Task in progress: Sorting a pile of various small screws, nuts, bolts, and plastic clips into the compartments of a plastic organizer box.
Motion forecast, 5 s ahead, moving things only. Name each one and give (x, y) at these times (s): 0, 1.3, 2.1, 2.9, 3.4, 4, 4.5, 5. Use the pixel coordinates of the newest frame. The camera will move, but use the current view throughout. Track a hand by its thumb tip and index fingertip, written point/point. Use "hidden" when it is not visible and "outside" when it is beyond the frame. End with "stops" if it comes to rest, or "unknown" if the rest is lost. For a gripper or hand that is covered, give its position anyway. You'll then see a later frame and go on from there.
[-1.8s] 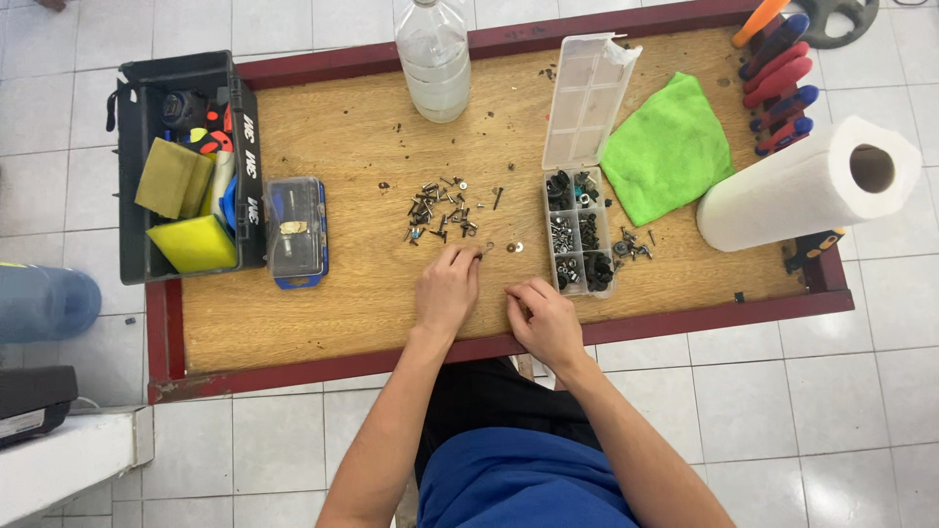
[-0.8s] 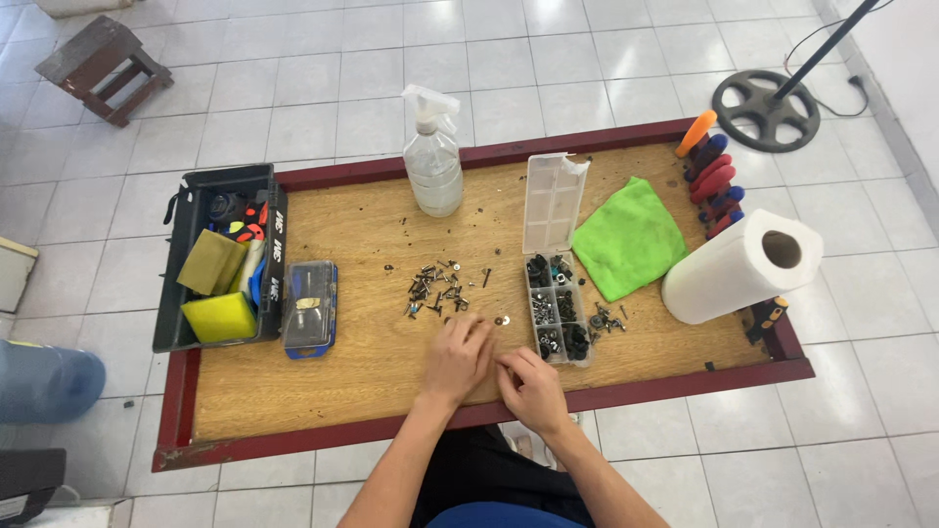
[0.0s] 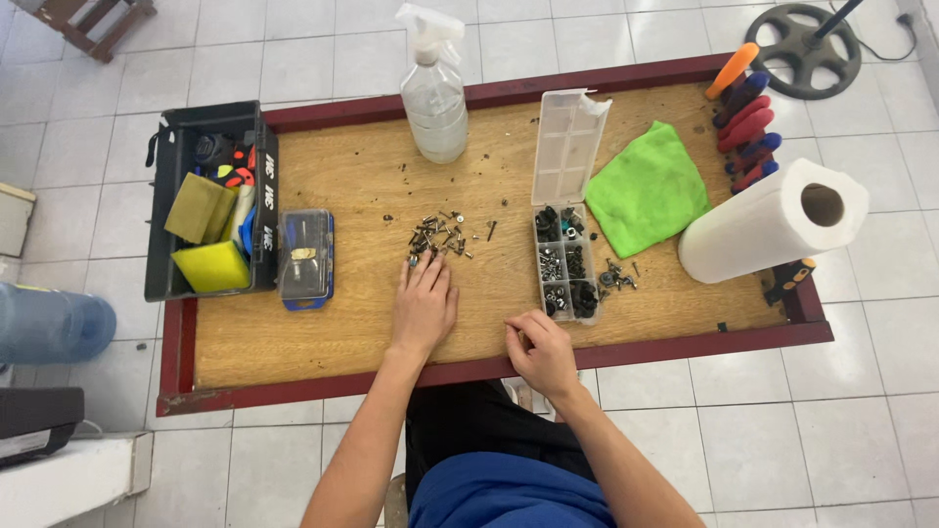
clear plastic organizer box: (562, 230) (562, 230) (562, 230) (562, 230) (556, 221) (546, 225) (520, 231) (503, 232)
pile of metal screws: (439, 235) (431, 237) (432, 237) (429, 234) (417, 240) stops
pile of black clips, nuts and bolts: (565, 264) (565, 264) (565, 264) (565, 264) (572, 259) (544, 257) (490, 243) (476, 254)
left hand: (455, 289)/(450, 265) (519, 245)/(510, 210) (430, 231)/(431, 215) (437, 256)/(435, 244) (591, 262)/(575, 228) (542, 246)/(535, 216) (495, 257)/(488, 231) (479, 252)/(478, 235)
right hand: (510, 328)/(503, 325) (510, 329)/(503, 327) (508, 329)/(501, 327) (512, 326)/(506, 325) (598, 296)/(596, 285) (570, 282)/(565, 272) (513, 287)/(530, 250) (496, 279)/(540, 244)

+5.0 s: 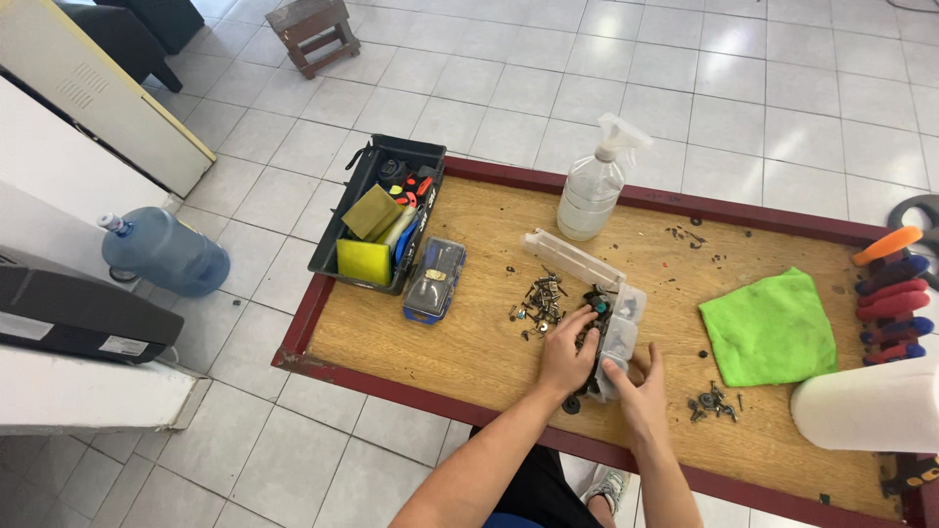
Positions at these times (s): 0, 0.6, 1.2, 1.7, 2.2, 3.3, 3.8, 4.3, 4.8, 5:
clear plastic organizer box: (622, 320) (628, 324) (618, 315) (628, 310) (623, 315) (632, 347) (617, 341) (616, 351) (572, 335) (580, 334)
pile of black clips, nuts and bolts: (591, 330) (596, 337) (582, 334) (585, 335) (582, 338) (627, 311) stops
left hand: (595, 330)/(596, 314) (585, 329)/(592, 318) (559, 313)/(568, 302) (548, 310)/(546, 288) (552, 309)/(543, 286) (615, 324)/(613, 310) (586, 315)/(594, 311) (582, 311)/(599, 309) (548, 307)/(588, 315) (551, 311)/(590, 312)
right hand: (609, 360)/(654, 343) (593, 364)/(641, 328) (591, 355)/(647, 316) (602, 358)/(660, 311) (604, 363)/(656, 317) (646, 398)/(639, 357) (610, 401)/(646, 332) (663, 392)/(627, 369) (687, 363)/(700, 355) (724, 342)/(767, 321)

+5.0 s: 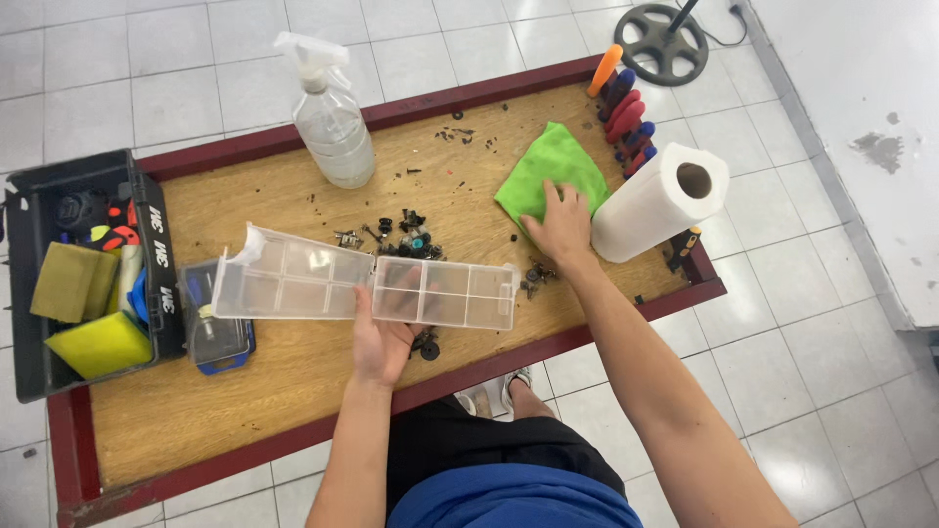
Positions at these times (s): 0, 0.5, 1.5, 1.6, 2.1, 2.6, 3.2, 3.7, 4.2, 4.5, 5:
clear plastic organizer box: (396, 287) (398, 286) (408, 304) (400, 306) (404, 307) (418, 318) (485, 293) (516, 281) (532, 307) (517, 318) (527, 319)
green cloth: (550, 179) (562, 169) (563, 149) stops
pile of black clips, nuts and bolts: (412, 246) (412, 246) (412, 246) (412, 246) (412, 246) (412, 246) (412, 246) (412, 246) (412, 246) (404, 269) (401, 267)
left hand: (352, 284)/(394, 262) (349, 293)/(388, 259) (375, 313)/(377, 276) (355, 311)/(366, 277) (353, 315)/(378, 278) (389, 295)/(409, 286) (424, 297)/(443, 292) (474, 367)/(419, 300) (408, 341)/(402, 323) (422, 360)/(419, 320) (424, 323)/(414, 311)
right hand: (525, 219)/(547, 183) (554, 198)/(562, 181) (482, 295)/(493, 275) (493, 297)/(497, 265) (508, 299)/(513, 256) (529, 302)/(514, 317) (504, 277)/(499, 270) (526, 292)/(532, 275) (548, 312)/(553, 301) (545, 327)/(554, 325) (553, 315)/(573, 313)

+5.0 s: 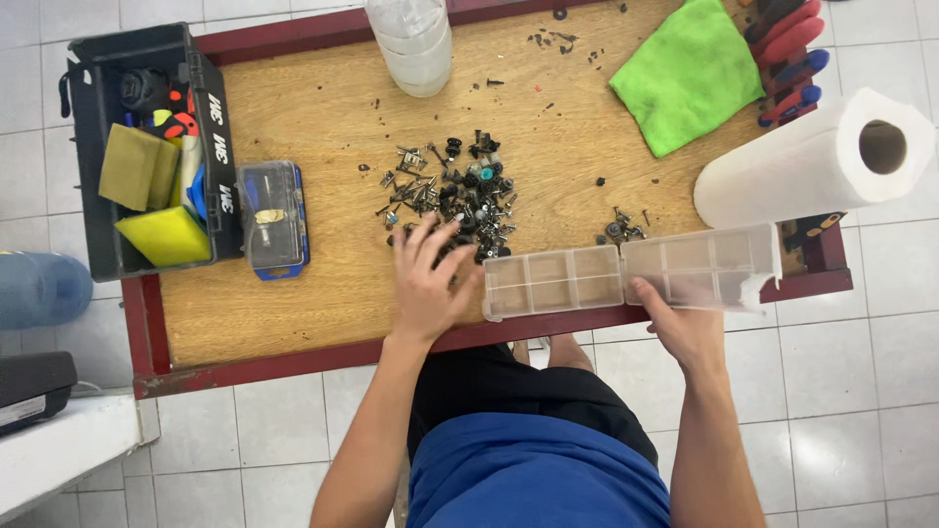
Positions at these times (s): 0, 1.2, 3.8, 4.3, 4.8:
left hand: (485, 266)/(476, 250) (432, 287)/(424, 265) (417, 272)/(398, 258) (419, 274)/(399, 261) (425, 266)/(400, 252)
right hand: (632, 281)/(655, 281) (550, 287)/(553, 284) unknown

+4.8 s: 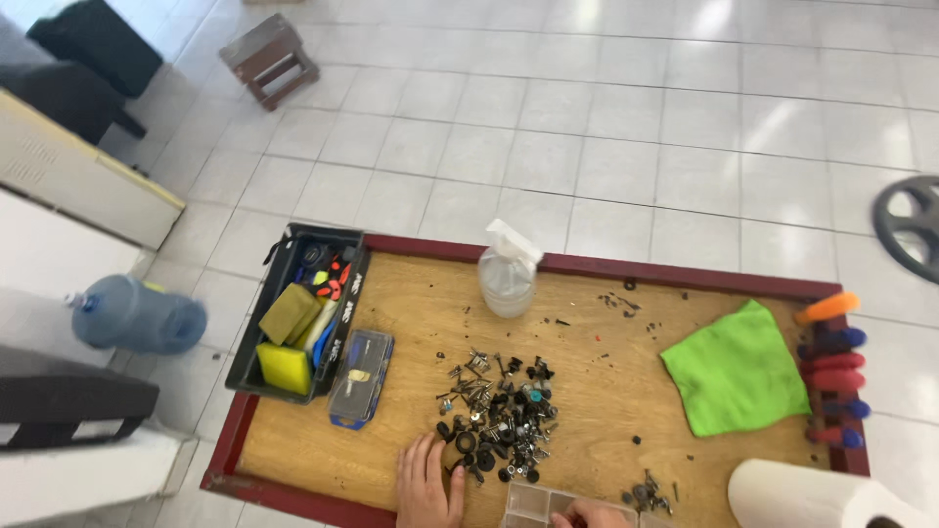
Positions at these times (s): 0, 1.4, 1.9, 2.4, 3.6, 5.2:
left hand: (458, 467)/(443, 443) (487, 509)/(487, 488) (520, 527)/(519, 506) (520, 523)/(515, 497) (469, 526)/(458, 482) (484, 514)/(451, 460)
right hand: (551, 517)/outside outside (554, 525)/(559, 527) (555, 527)/outside outside outside

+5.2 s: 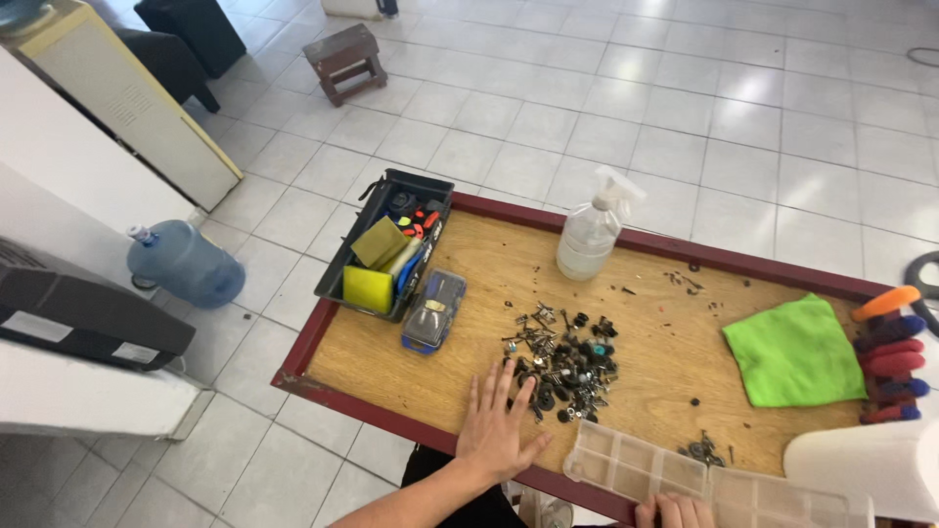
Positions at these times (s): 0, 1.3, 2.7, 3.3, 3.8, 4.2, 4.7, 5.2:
left hand: (553, 433)/(533, 374) (544, 401)/(548, 389) (555, 380)/(557, 370) (556, 380)/(555, 370) (556, 382)/(554, 374) (554, 382)/(553, 375) (570, 398)/(565, 371) (577, 415)/(583, 409)
right hand: (654, 494)/(658, 501) (597, 421)/(601, 419) (596, 375)/(597, 344) (615, 358)/(616, 350) (605, 368)/(607, 364) (597, 349)/(596, 337) (588, 374)/(593, 361) (575, 419)/(575, 410)

